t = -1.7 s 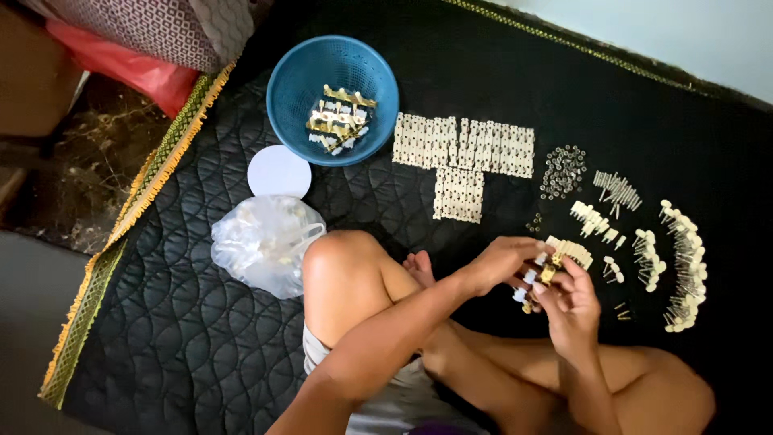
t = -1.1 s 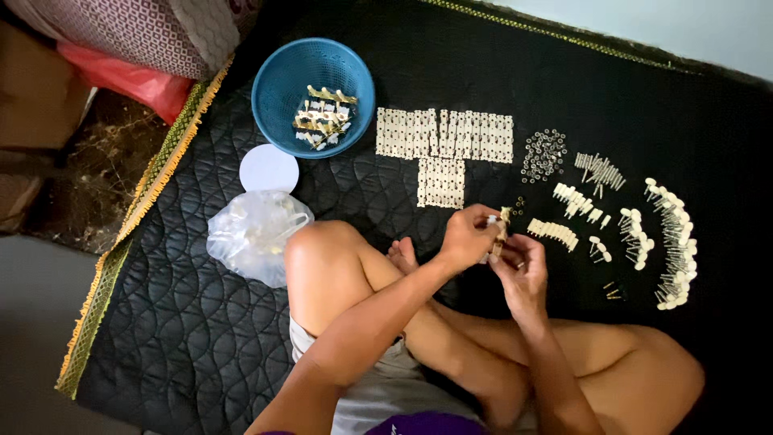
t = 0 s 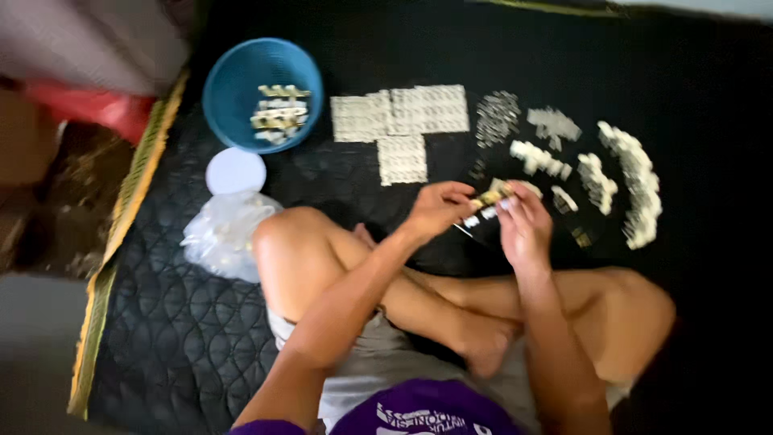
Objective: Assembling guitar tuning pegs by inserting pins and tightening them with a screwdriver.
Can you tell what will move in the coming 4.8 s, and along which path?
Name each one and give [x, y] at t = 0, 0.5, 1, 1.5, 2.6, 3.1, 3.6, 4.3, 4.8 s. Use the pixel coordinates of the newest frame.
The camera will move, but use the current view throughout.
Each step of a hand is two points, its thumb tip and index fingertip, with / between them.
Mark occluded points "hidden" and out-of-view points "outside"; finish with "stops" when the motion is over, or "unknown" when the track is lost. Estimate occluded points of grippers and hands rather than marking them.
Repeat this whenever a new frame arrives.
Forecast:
gold tuning machine plate with white knobs: [488, 203] [495, 213] [499, 226] [493, 218] [493, 222] [492, 225] [480, 225] [459, 209] [448, 201]
black-handled screwdriver: [469, 234] [469, 234] [469, 234] hidden hidden hidden hidden [465, 233] [480, 209]
white tuning knob peg: hidden [513, 204] [518, 213] [510, 205] [509, 211] [508, 210] [495, 209] [471, 187] [458, 181]
left hand: [473, 210]/[471, 192] [496, 226]/[495, 205] [499, 236]/[499, 214] [496, 231]/[495, 210] [492, 237]/[490, 213] [481, 213]/[485, 197] [482, 219]/[492, 194] [459, 194]/[464, 173] [446, 189]/[451, 169]
right hand: [511, 195]/[515, 187] [519, 199]/[517, 183] [528, 207]/[525, 196] [512, 208]/[513, 198] [511, 216]/[510, 205] [510, 213]/[508, 199] [496, 212]/[495, 201] [484, 252]/[486, 240] [497, 241]/[503, 237]

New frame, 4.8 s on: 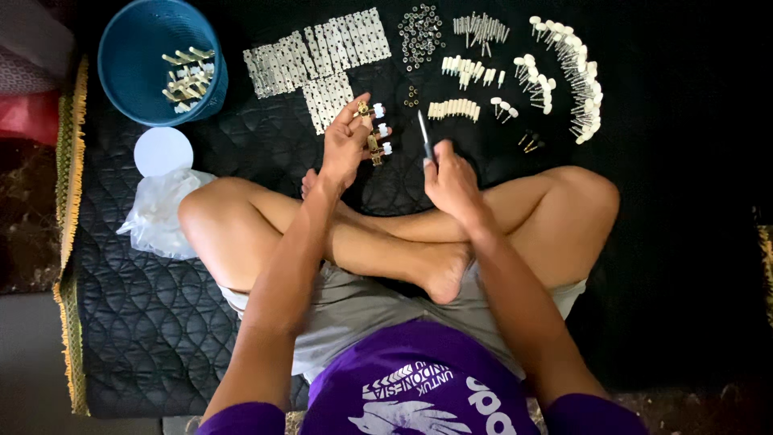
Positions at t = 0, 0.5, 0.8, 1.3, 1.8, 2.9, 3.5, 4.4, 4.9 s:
gold tuning machine plate with white knobs: [373, 134] [378, 146] [379, 147] [379, 147] [382, 136] [390, 154] stops
black-handled screwdriver: [428, 143] [400, 148] [401, 147] [401, 149] [407, 154] [417, 152] [414, 151] stops
white tuning knob peg: [378, 110] [383, 123] [386, 124] [385, 126] [390, 131] [398, 145] [395, 138] stops
left hand: [367, 121]/[368, 99] [375, 132]/[377, 119] [375, 131]/[381, 116] [376, 136]/[384, 119] [378, 140]/[390, 123] [391, 146]/[398, 136] [386, 142]/[392, 130] stops
right hand: [428, 163]/[435, 159] [403, 158]/[404, 150] [401, 158]/[404, 150] [400, 158]/[403, 151] [409, 150]/[415, 173] [410, 158]/[412, 142] [405, 158]/[412, 145] [407, 153]/[414, 146] [412, 154]/[415, 152]

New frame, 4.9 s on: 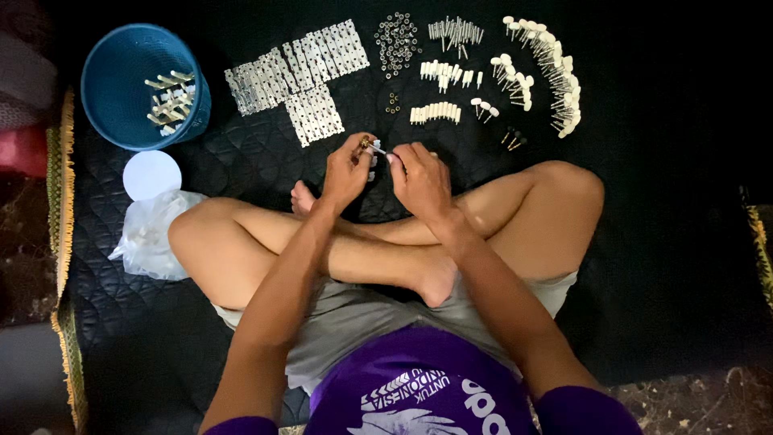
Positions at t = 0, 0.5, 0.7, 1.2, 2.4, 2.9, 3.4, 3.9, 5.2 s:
gold tuning machine plate with white knobs: [368, 156] [369, 157] [369, 158] [371, 159] [372, 165] [373, 166] [370, 168] [371, 168] [365, 182]
black-handled screwdriver: [386, 153] [388, 153] [386, 154] [389, 154] [389, 157] [391, 156] [391, 151] [391, 154] [403, 146]
white tuning knob peg: [376, 144] [376, 143] [376, 145] [378, 146] [380, 149] [380, 150] [380, 149] [381, 151] [369, 162]
left hand: [366, 150]/[373, 137] [366, 151]/[374, 137] [368, 152]/[375, 139] [371, 151]/[378, 138] [365, 143]/[378, 139] [366, 145]/[378, 144] [364, 143]/[378, 141] [365, 142]/[380, 139] [366, 149]/[376, 159]

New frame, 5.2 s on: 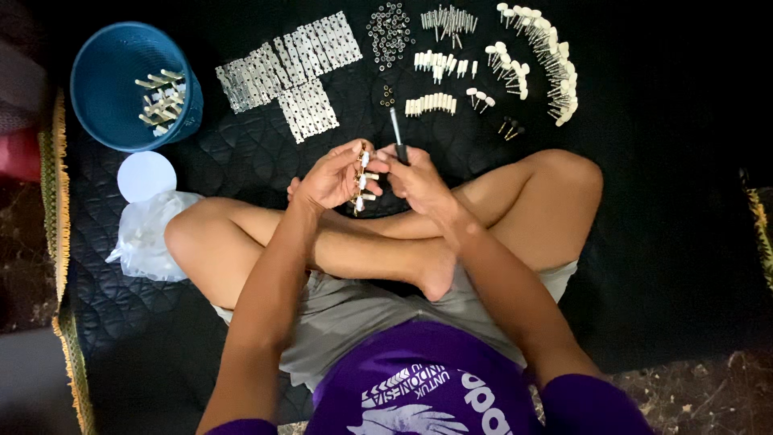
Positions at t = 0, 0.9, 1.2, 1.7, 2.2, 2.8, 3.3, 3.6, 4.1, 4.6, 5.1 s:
gold tuning machine plate with white knobs: [361, 179] [354, 165] [367, 164] [368, 153] [369, 147] [362, 157] [366, 175] [365, 163] [366, 156] [364, 153] [357, 140]
black-handled screwdriver: [399, 141] [493, 98] [525, 61] [454, 33] [439, 33] [370, 126] [377, 143] [377, 121] [371, 112] [377, 107] [409, 40]
white plastic string post: hidden [458, 104] [486, 71] hidden hidden [473, 67] stops
white tuning knob peg: [365, 158] [357, 143] [372, 141] [379, 132] [379, 125] hidden hidden hidden [376, 134] [372, 133] [362, 117]
left hand: [361, 145]/[371, 155] [349, 133]/[361, 138] [360, 129]/[371, 140] [367, 123]/[375, 135] [366, 113]/[375, 128] [359, 122]/[369, 124] [366, 143]/[377, 147] [361, 128]/[375, 138] [360, 142]/[374, 135] [359, 142]/[372, 134] [358, 133]/[362, 120]
right hand: [380, 156]/[376, 154] [465, 104]/[460, 99] [498, 67]/[496, 58] [446, 40]/[448, 51] [432, 41]/[445, 52] [368, 128]/[359, 118] [371, 149]/[372, 143] [371, 132]/[368, 133] [381, 115]/[375, 108] [387, 113]/[379, 106] [411, 53]/[406, 32]

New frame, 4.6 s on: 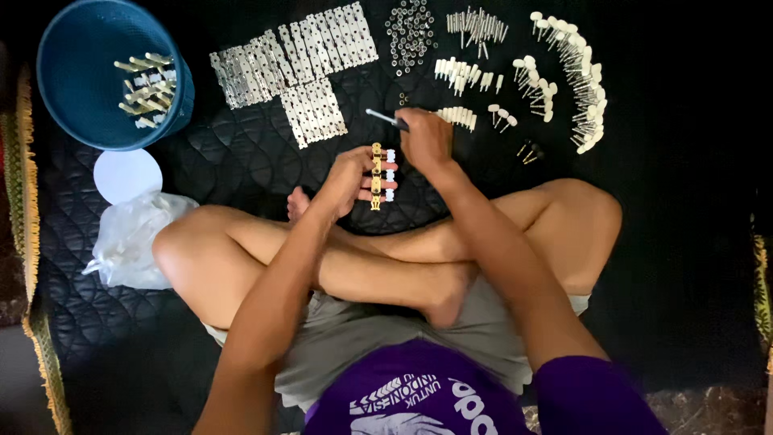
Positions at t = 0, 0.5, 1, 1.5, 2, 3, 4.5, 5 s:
gold tuning machine plate with white knobs: [378, 176] [373, 164] [384, 184] [385, 191] [384, 189] [389, 170] [359, 142] [359, 142]
black-handled screwdriver: [394, 121] [455, 81] [413, 150] [437, 144] [497, 134] [437, 148] [392, 172] [391, 174]
white tuning knob peg: [390, 156] [381, 140] [398, 158] [433, 148] [494, 148] stops
left hand: [375, 165]/[388, 155] [375, 157]/[380, 142] [396, 173]/[398, 166] [398, 179]/[402, 174] [396, 178]/[398, 173] [394, 180]/[397, 157] [364, 150]/[359, 129] [366, 152]/[361, 129]
right hand: [404, 128]/[396, 120] [458, 99]/[452, 69] [399, 166]/[401, 156] [433, 151]/[432, 143] [493, 147]/[502, 142] [423, 160]/[423, 155] [395, 182]/[396, 173] [393, 182]/[395, 169]

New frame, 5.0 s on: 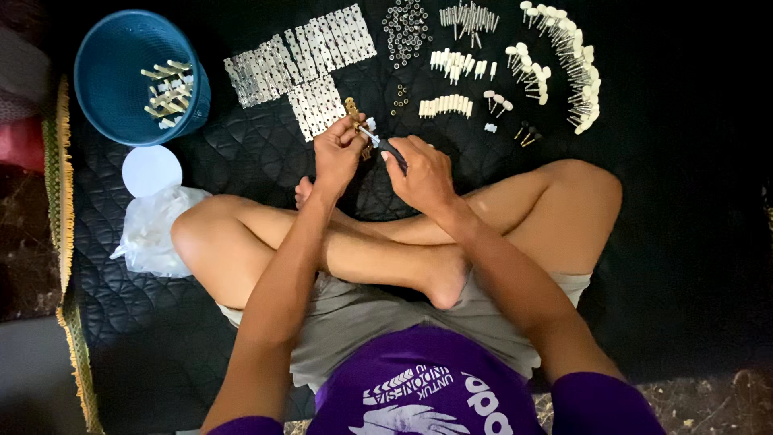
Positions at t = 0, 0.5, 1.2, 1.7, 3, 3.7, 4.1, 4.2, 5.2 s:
gold tuning machine plate with white knobs: [359, 126] [369, 127] [371, 132] [374, 135] [371, 128] [370, 129] [370, 129] [370, 129] [384, 151]
black-handled screwdriver: [385, 146] [391, 157] [393, 153] [397, 151] [395, 148] [392, 148] [393, 148] [393, 147] [433, 120]
left hand: [366, 135]/[360, 114] [372, 142]/[372, 127] [369, 142]/[370, 127] [376, 145]/[376, 127] [374, 140]/[373, 121] [375, 139]/[372, 122] [374, 140]/[372, 124] [372, 141]/[371, 124] [383, 141]/[396, 142]
right hand: [387, 153]/[390, 142] [397, 161]/[384, 170] [392, 158]/[388, 145] [392, 156]/[394, 149] [399, 156]/[402, 150] [395, 155]/[399, 149] [395, 156]/[397, 147] [398, 156]/[396, 147] [414, 135]/[421, 143]

